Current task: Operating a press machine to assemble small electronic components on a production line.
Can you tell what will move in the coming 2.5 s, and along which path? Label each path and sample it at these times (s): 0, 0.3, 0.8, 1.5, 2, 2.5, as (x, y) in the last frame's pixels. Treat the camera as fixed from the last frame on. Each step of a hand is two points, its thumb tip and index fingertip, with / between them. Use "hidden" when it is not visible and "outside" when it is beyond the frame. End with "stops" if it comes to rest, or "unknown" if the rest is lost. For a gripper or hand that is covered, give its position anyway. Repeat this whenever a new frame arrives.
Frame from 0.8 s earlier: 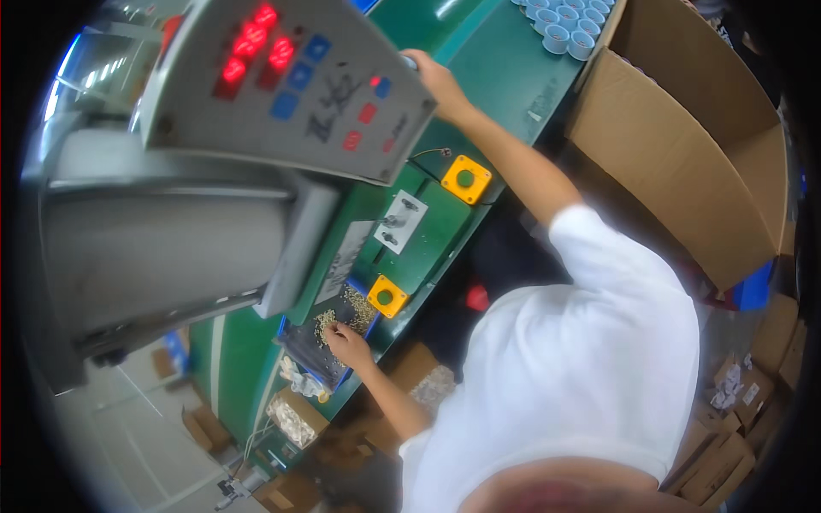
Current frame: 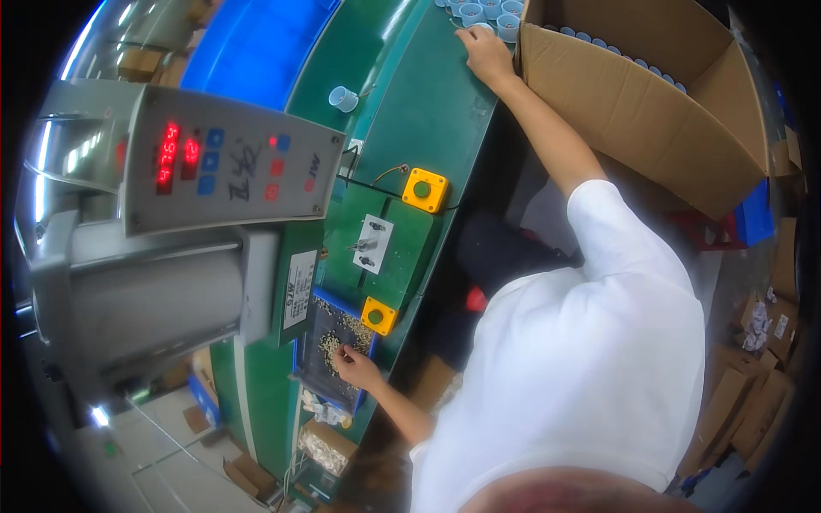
light blue plastic cup: (480, 31) (415, 104) (369, 226) (369, 232) stops
left hand: (345, 346)/(341, 345) (344, 347)/(339, 344) (347, 343)/(342, 341) (349, 339)/(346, 338) (381, 313)/(377, 312) (385, 313)/(380, 311)
right hand: (471, 48)/(458, 32) (429, 102)/(414, 86) (379, 243)/(358, 203) (361, 257)/(341, 223) (365, 250)/(351, 219) (423, 188)/(419, 182)

